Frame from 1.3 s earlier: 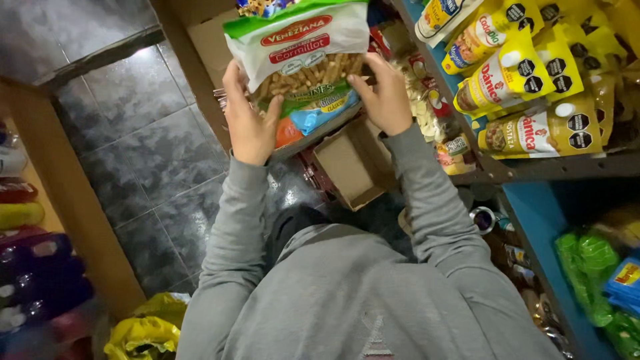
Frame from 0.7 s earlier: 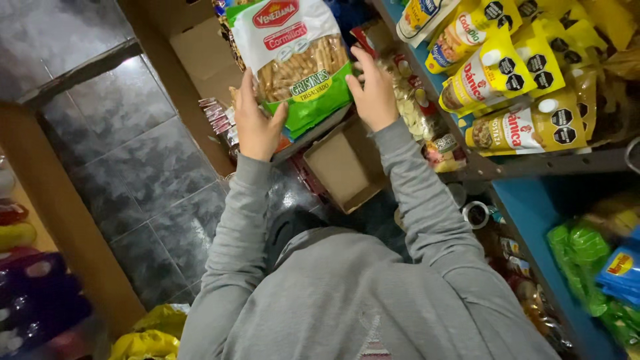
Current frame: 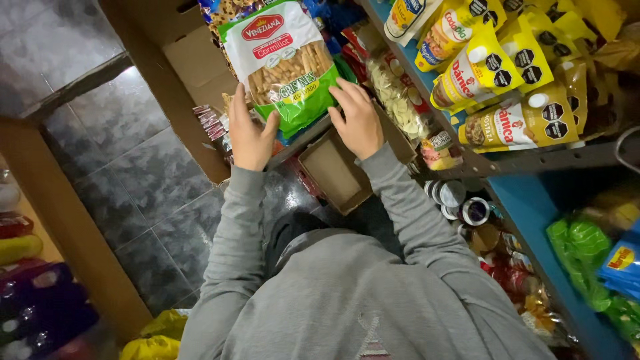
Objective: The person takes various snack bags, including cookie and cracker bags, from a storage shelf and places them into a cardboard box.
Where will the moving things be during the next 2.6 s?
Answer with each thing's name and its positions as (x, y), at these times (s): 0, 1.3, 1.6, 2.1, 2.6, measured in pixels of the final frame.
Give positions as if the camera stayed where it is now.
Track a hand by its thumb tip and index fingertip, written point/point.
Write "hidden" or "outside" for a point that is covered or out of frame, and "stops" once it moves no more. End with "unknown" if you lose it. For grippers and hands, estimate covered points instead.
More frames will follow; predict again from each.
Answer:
white and green Veneziana breadstick bag: (281, 66) (296, 72) stops
blue cookie bag with yellow logo: (625, 263) (625, 263) (625, 263) outside (627, 239)
left hand: (276, 113)/(240, 82) (479, 231)/(492, 231) (526, 251)/(547, 247) (594, 254)/(596, 234) (571, 246)/(578, 237)
right hand: (331, 108)/(330, 89) (537, 258)/(535, 245) (601, 310)/(604, 293) (615, 273)/outside (608, 300)/(629, 298)

